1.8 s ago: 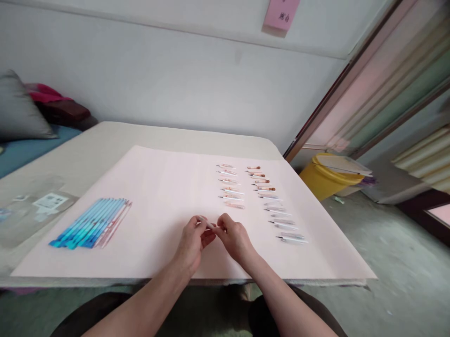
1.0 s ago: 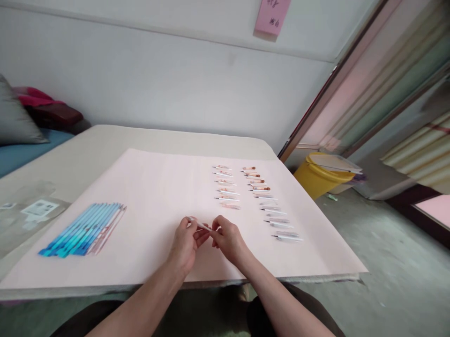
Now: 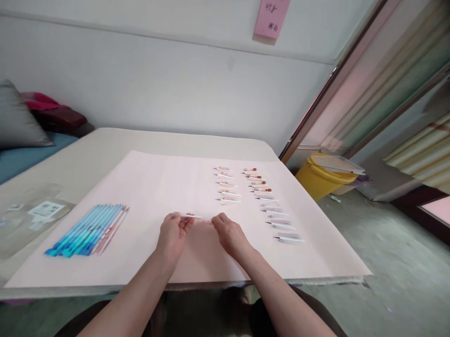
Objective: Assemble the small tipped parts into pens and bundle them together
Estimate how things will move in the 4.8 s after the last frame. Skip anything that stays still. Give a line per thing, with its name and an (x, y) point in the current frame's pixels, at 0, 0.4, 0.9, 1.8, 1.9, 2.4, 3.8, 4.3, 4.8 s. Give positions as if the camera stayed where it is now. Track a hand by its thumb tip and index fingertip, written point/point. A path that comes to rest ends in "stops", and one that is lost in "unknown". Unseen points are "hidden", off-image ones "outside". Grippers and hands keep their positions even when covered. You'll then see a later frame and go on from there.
pink patterned pen barrel: (208, 221) (209, 220) (204, 223) (203, 221) (203, 222) (201, 228) stops
left hand: (183, 213)/(180, 214) (181, 212)/(180, 213) (190, 214)/(189, 216) (190, 212)/(191, 216) (191, 211)/(192, 216) (192, 211)/(191, 213) (191, 211)/(186, 206) stops
right hand: (221, 226)/(215, 225) (223, 225)/(216, 225) (217, 226)/(211, 225) (213, 228)/(209, 226) (213, 228)/(209, 230) (208, 231)/(208, 241) (205, 232)/(206, 240) stops

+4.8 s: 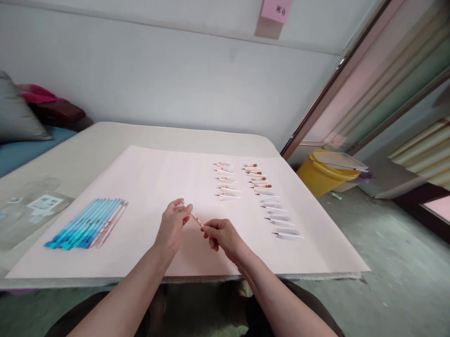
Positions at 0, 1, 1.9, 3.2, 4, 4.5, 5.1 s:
white pen tip section with refill: (188, 209) (184, 202) (183, 200) hidden hidden (124, 209) (124, 209)
pink patterned pen barrel: (199, 222) (190, 227) (188, 228) hidden hidden (112, 231) (112, 231)
left hand: (191, 205)/(185, 200) (190, 206)/(187, 204) (190, 209)/(191, 205) (126, 212)/(124, 210) (126, 210)/(124, 212) (196, 221)/(192, 228) (218, 232)/(217, 234)
right hand: (203, 228)/(204, 234) (205, 223)/(200, 229) (194, 244)/(188, 230) (206, 230)/(203, 226) (233, 205)/(232, 206) (241, 200)/(237, 199) (231, 201)/(229, 201)

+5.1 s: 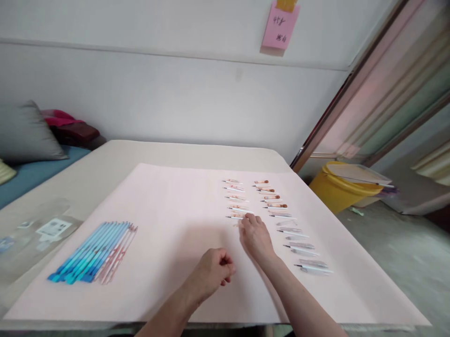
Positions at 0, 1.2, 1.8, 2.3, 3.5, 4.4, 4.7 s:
cream pen tip section: (238, 223) (212, 243) (197, 236) (186, 230) (204, 238) (199, 237) (196, 236)
white pen refill: (236, 217) (239, 218) (217, 232) (209, 243) (215, 246) (214, 247) (211, 245)
cream and orange patterned pen barrel: (237, 213) (237, 213) (237, 213) (237, 213) (237, 213) (237, 213) (239, 223)
left hand: (234, 268)/(232, 270) (214, 241)/(214, 243) (201, 236)/(200, 235) (190, 229)/(190, 230) (212, 239)/(212, 241) (204, 238)/(202, 239) (202, 237)/(199, 237)
right hand: (245, 226)/(242, 224) (255, 227)/(251, 224) (232, 241)/(230, 243) (228, 251)/(227, 255) (223, 250)/(224, 258) (248, 229)/(243, 217) (249, 227)/(246, 222)

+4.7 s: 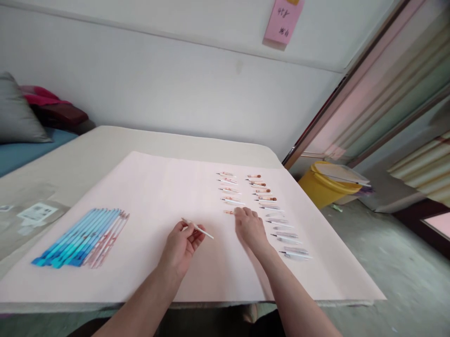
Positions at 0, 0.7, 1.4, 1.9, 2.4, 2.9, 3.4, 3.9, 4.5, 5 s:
cream pen tip section: (189, 223) (173, 215) (185, 218) (187, 218) stops
white pen refill: (203, 231) (192, 221) hidden hidden hidden hidden hidden hidden hidden hidden
cream and orange patterned pen barrel: (231, 213) (212, 230) (206, 230) (207, 233) (208, 237) (203, 237) stops
left hand: (195, 224)/(192, 224) (180, 215)/(177, 216) (192, 217)/(191, 219) (194, 218)/(193, 221) (195, 218)/(194, 221) (195, 217)/(193, 223) (193, 216)/(192, 215) (192, 216)/(191, 211) (194, 217)/(191, 215) (193, 216)/(192, 215)
right hand: (240, 217)/(238, 212) (216, 231)/(211, 235) (215, 234)/(209, 236) (213, 235)/(211, 233) (211, 241)/(209, 246) (206, 241)/(206, 252) (206, 243)/(205, 252) (206, 242)/(206, 253) (205, 241)/(206, 252) (204, 242)/(202, 247)

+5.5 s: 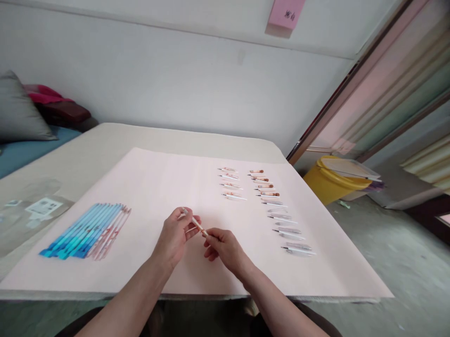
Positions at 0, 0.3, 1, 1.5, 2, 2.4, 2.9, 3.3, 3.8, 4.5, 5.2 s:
cream pen tip section: (188, 216) (189, 216) (190, 209) (188, 210) (193, 207) (192, 210) (195, 208) (161, 207) (129, 218) stops
cream and orange patterned pen barrel: (203, 232) (204, 233) (203, 230) (201, 232) (204, 237) (202, 238) (204, 236) (166, 240) (116, 244) stops
left hand: (192, 211)/(193, 214) (192, 210)/(192, 213) (193, 210)/(195, 212) (195, 212)/(193, 210) (197, 212)/(196, 206) (196, 215)/(196, 215) (198, 214)/(198, 214) (157, 218)/(159, 213) (178, 233)/(179, 228) (195, 239)/(198, 236) (206, 237)/(209, 235)
right hand: (205, 235)/(203, 242) (208, 236)/(207, 246) (206, 235)/(203, 243) (205, 236)/(202, 244) (207, 239)/(202, 248) (204, 238)/(199, 245) (205, 242)/(198, 245) (206, 236)/(200, 243) (213, 227)/(208, 233) (247, 208)/(245, 198) (242, 207)/(238, 201)

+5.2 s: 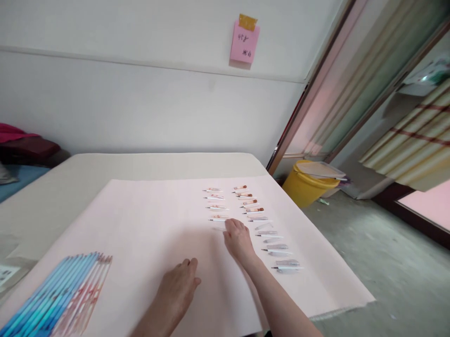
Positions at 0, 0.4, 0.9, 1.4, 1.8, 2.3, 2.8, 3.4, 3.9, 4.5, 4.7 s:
pale pen tip section: (219, 225) (222, 227) (197, 250) (189, 245) (178, 243) (165, 242) (167, 244) (177, 248) (177, 249) (179, 249) (181, 248)
white pen refill: (219, 220) (219, 220) (219, 220) (219, 221) (201, 232) (189, 244) (190, 247) (191, 252) (190, 253) (195, 253) (197, 253)
left hand: (195, 278)/(198, 272) (213, 274)/(212, 269) (199, 249)/(198, 250) (187, 242)/(187, 244) (176, 241)/(177, 242) (164, 241)/(165, 241) (171, 240)/(171, 240) (184, 245)/(184, 248) stops
right hand: (230, 232)/(226, 225) (226, 236)/(223, 234) (203, 253)/(200, 255) (229, 231)/(225, 227) (214, 238)/(211, 239) (206, 247)/(202, 251) (208, 248)/(203, 253) (198, 254)/(197, 260) (197, 255)/(197, 260) (224, 232)/(222, 217) (225, 231)/(223, 216)

